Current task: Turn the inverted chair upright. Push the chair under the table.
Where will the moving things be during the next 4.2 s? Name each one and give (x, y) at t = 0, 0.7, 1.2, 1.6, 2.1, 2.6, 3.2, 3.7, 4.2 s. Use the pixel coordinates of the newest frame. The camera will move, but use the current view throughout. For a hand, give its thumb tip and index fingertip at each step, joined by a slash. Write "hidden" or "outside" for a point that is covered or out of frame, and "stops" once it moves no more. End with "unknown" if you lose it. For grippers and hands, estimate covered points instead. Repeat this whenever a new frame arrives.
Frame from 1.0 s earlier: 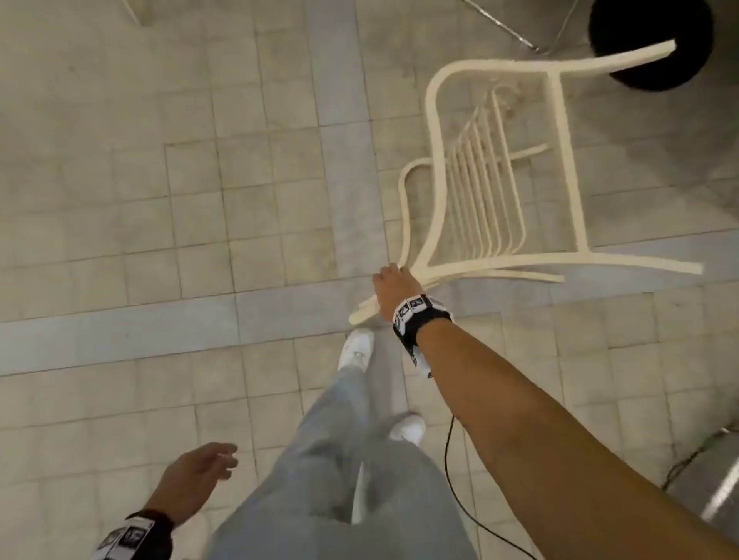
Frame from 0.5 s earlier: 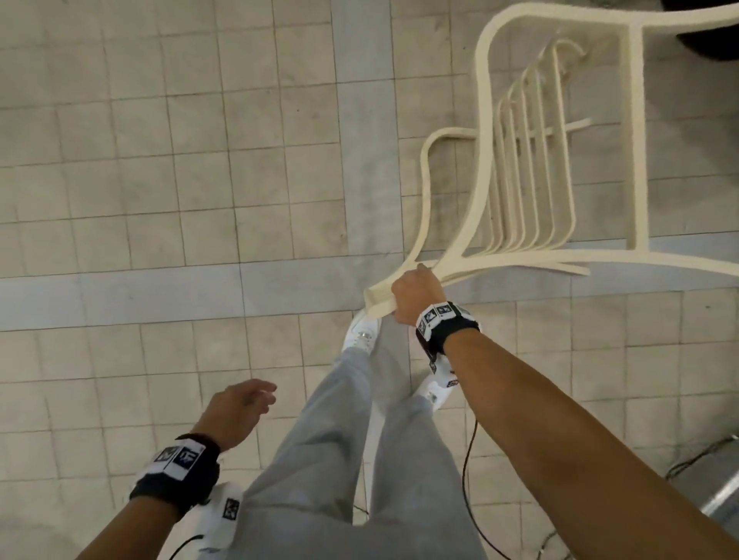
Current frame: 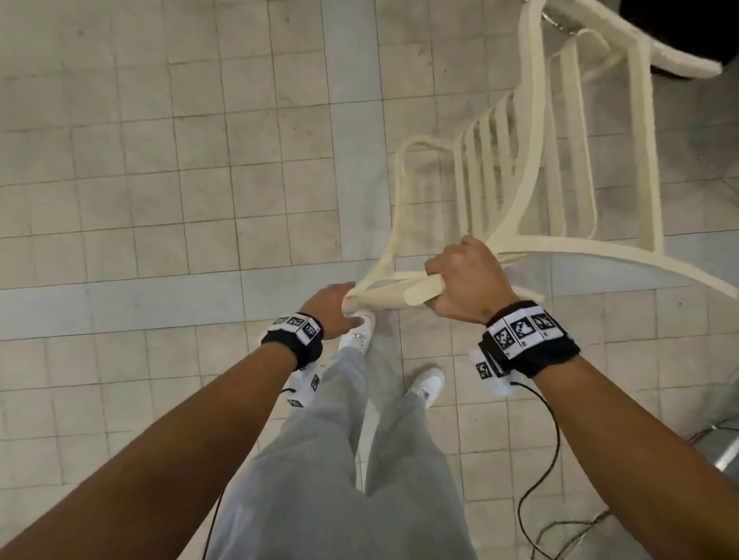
cream slatted wooden armchair: (508, 185) (574, 231) (655, 290) (638, 300) (634, 300) (650, 300) outside outside outside
left hand: (363, 321)/(357, 296) (395, 297)/(396, 283) (445, 282)/(466, 279) (491, 320)/(493, 319) (501, 329)/(500, 322) (540, 357)/(515, 323) (521, 241)/(554, 196) unknown
right hand: (421, 291)/(437, 291) (522, 357)/(531, 335) (685, 466)/(700, 447) (692, 483)/(701, 467) (660, 464)/(662, 451) (612, 412)/(602, 394) (682, 289)/(678, 295) outside/(735, 221) outside

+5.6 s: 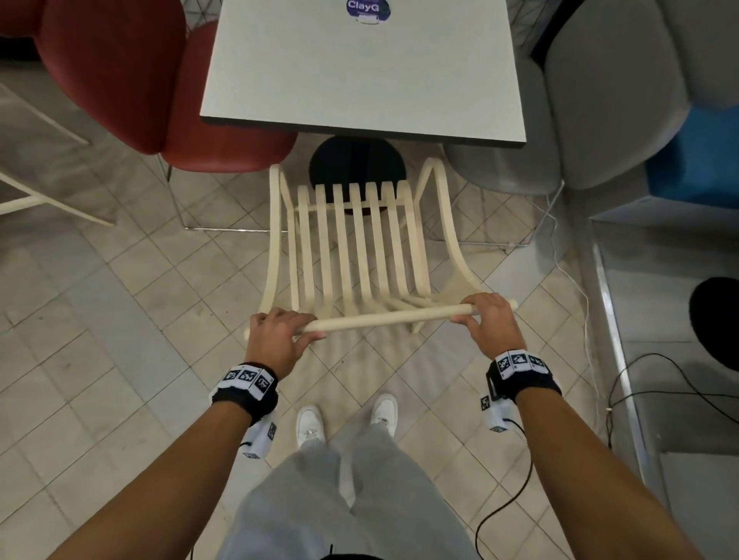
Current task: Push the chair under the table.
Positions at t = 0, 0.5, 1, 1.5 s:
cream slatted wooden armchair: (360, 254) (370, 227) (367, 211) (374, 196)
left hand: (323, 334)/(313, 324) (330, 295)/(322, 287) (307, 271)/(297, 262) (320, 250)/(310, 244)
right hand: (452, 320)/(465, 309) (456, 296)/(468, 286) (439, 281)/(448, 271) (447, 256)/(455, 249)

